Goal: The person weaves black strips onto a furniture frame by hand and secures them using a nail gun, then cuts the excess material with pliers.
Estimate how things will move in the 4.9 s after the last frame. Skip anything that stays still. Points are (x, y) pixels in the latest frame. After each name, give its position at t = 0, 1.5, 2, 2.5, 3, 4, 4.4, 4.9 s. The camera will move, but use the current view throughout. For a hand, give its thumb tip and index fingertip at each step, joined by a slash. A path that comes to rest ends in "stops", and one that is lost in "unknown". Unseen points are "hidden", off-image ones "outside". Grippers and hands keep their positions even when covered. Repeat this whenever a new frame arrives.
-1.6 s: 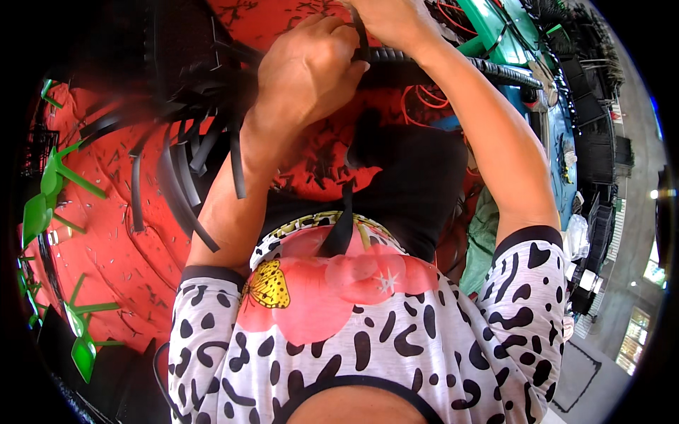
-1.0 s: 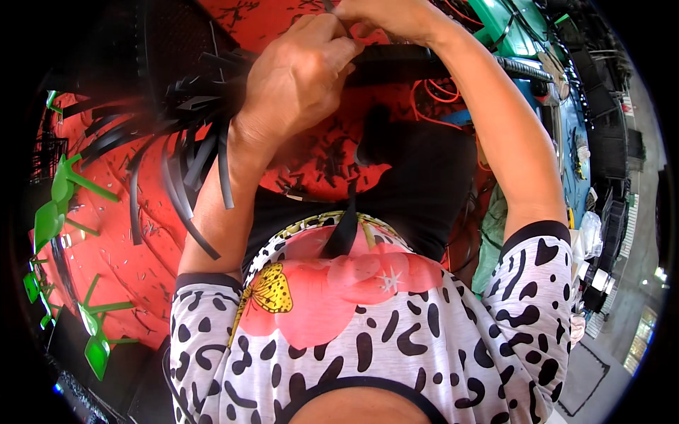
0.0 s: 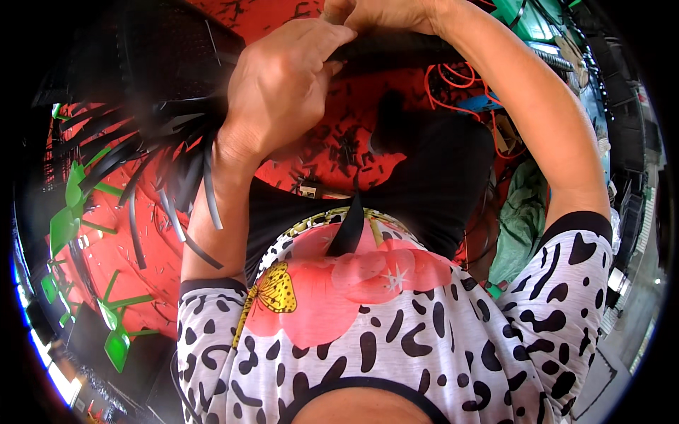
black woven furniture frame: (191, 64) (185, 87) (186, 88) (199, 87) (204, 68) (213, 45) (194, 80) (197, 91)
gray pneumatic nail gun: (573, 149) (573, 149) (573, 149) (573, 149) (573, 149) (570, 98) (574, 107) (531, 133)
left hand: (320, 58)/(345, 30) (326, 52)/outside (331, 61)/(337, 19) (338, 76)/(330, 45) (342, 74)/(346, 58) (322, 63)/(321, 41) (324, 69)/(333, 46) (351, 60)/(359, 16)
right hand: (343, 39)/(322, 35) (345, 60)/(339, 31) (360, 51)/(365, 43) (338, 52)/(341, 43) (341, 40)/(348, 34) (552, 96)/(574, 95) (566, 120)/(572, 122) (515, 215)/(513, 177)

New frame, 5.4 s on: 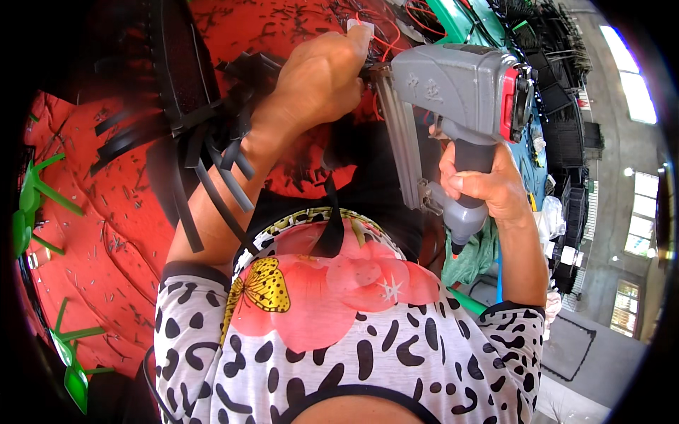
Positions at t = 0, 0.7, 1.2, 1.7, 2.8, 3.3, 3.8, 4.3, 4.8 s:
black woven furniture frame: (196, 79) (201, 82) (217, 56) (360, 60) (325, 32) (318, 43) (328, 49) (310, 47) (300, 52)
gray pneumatic nail gun: (462, 106) (448, 122) (545, 124) (535, 115) (514, 123) stops
yellow-handled cutting pliers: (531, 204) (531, 204) (531, 204) (531, 204) (526, 193) (471, 37) (404, 12) (504, 91) (531, 198)
left hand: (350, 72)/(363, 34) (349, 66)/(358, 41) (338, 58)/(348, 18) (270, 20)/(279, 4) outside (308, 18)/outside (321, 24)/outside outside outside
right hand: (454, 179)/(451, 165) (439, 179)/(432, 143) (520, 128)/(518, 126) (494, 104)/(507, 104) (522, 200)/(532, 194) (445, 61)/(448, 31) (404, 39)/(388, 6) (492, 95)/(505, 80) (459, 81)/(466, 59)

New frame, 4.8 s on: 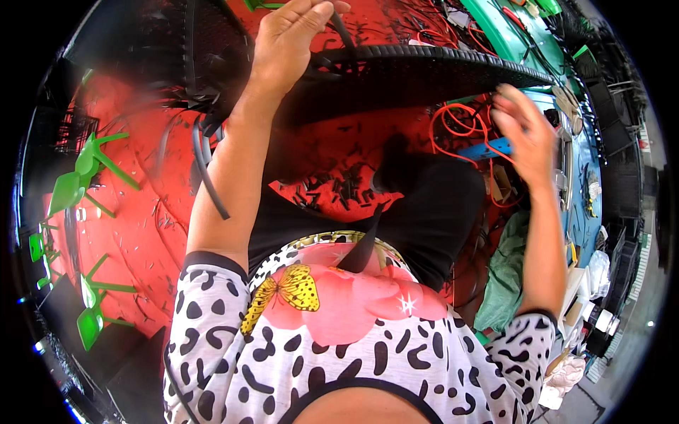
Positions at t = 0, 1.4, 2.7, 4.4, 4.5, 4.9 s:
black woven furniture frame: (329, 83) (233, 105) (250, 81) (321, 106) (321, 105) (336, 94)
left hand: outside (376, 114)/(370, 98) (357, 102)/(372, 80) (352, 63)/(362, 47) (352, 63)/(362, 47) (359, 50)/(356, 34)
right hand: (502, 116)/(510, 92) (384, 83)/(397, 104) (377, 78)/(350, 64) (368, 63)/(376, 60) (367, 58)/(374, 55) (369, 33)/(375, 23)

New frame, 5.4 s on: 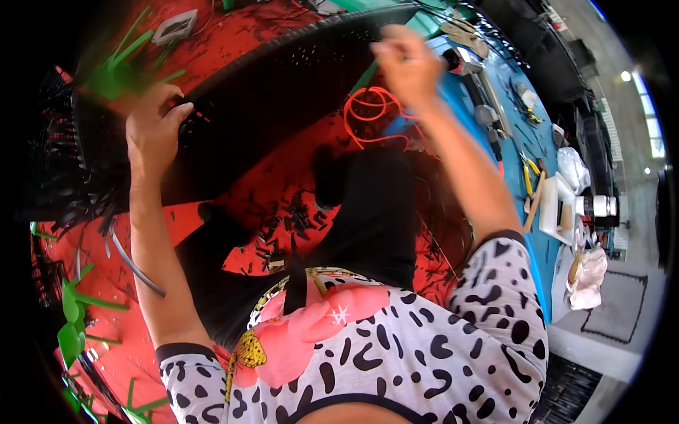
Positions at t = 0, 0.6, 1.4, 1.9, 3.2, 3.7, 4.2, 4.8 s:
black woven furniture frame: (244, 122) (195, 133) (188, 148) (187, 154) (252, 113) (269, 103) (208, 144) (210, 157)
gray pneumatic nail gun: (477, 90) (468, 73) (248, 135) (240, 133) (465, 72) (474, 88) stops
yellow-handled cutting pliers: (528, 172) (528, 172) (528, 172) (528, 172) (528, 172) (528, 172) (528, 174) (234, 110)
left hand: (183, 101)/(181, 92) (170, 84)/(168, 84) (188, 70)/(176, 73) (189, 69)/(175, 75) (171, 101)/(170, 89) (147, 123)/(147, 108) (178, 111)/(166, 98) (184, 120)/(187, 104)
right hand: (375, 44)/(388, 34) (466, 88)/(480, 82) (308, 129)/(268, 99) (289, 113)/(262, 98) (453, 92)/(478, 70) (502, 112)/(525, 98) (527, 160)/(532, 160) (318, 82)/(315, 40)

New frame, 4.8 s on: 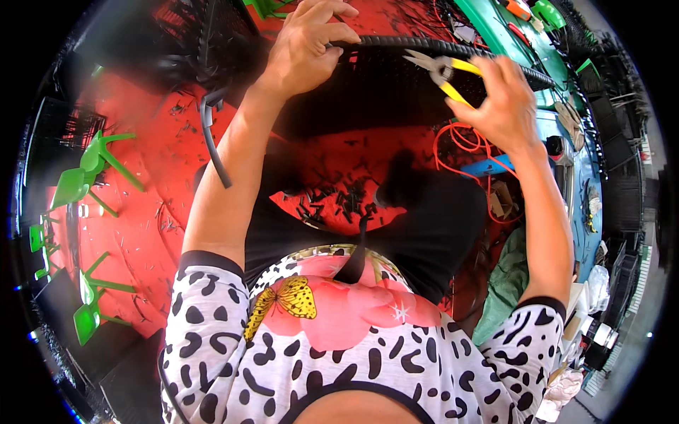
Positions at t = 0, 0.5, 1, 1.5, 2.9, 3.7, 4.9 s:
black woven furniture frame: (339, 95) (337, 102) (352, 98) (355, 98) (346, 99) (354, 108) (349, 105)
yellow-handled cutting pliers: (446, 72) (386, 54) (396, 57) (399, 56) (580, 221) (567, 272) (567, 272)
left hand: (333, 50)/(349, 37) (337, 49)/(351, 48) (330, 55)/(361, 50) (325, 64)/(358, 55) (339, 50)/(338, 34) (359, 69)/(354, 50) (331, 67)/(338, 30)
right hand: (460, 94)/(478, 60) (418, 68)/(423, 31) (418, 62)/(425, 33) (410, 72)/(422, 32) (575, 211)/(595, 212) (469, 128)/(483, 103) (377, 71)/(368, 55)

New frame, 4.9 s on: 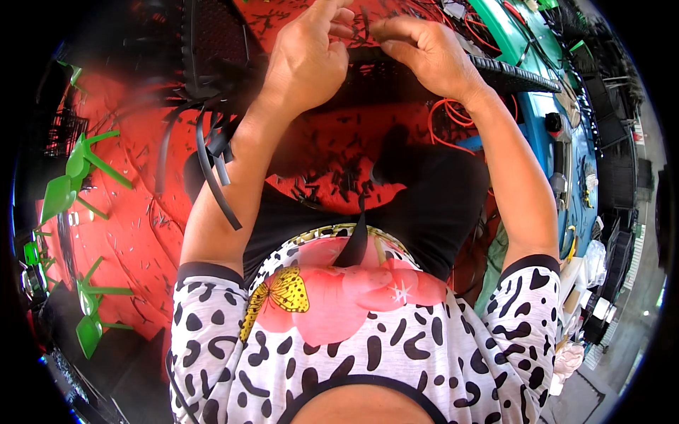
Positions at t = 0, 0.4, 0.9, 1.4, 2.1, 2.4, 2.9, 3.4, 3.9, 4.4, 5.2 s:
black woven furniture frame: (355, 79) (247, 67) (273, 79) (375, 105) (316, 115) (321, 107) (249, 75) (242, 111) (306, 166) (296, 157) (275, 161)
left hand: (336, 39)/(343, 1) (359, 34)/(364, 10) (372, 135)/(379, 120) (362, 97)/(361, 76) (325, 69)/(316, 44) (324, 55)/(327, 15) (367, 52)/(370, 28) (365, 100)/(348, 79) (359, 215)/(364, 195) (361, 203)/(362, 186) (356, 182)/(358, 175)
right hand: (385, 44)/(374, 28) (362, 69)/(356, 38) (366, 42)/(370, 26) (374, 58)/(377, 52) (349, 39)/(358, 38) (350, 23)/(354, 22) (360, 25)/(357, 27) (369, 100)/(379, 95) (392, 252)/(390, 236) (376, 244)/(394, 239) (426, 188)/(419, 188)

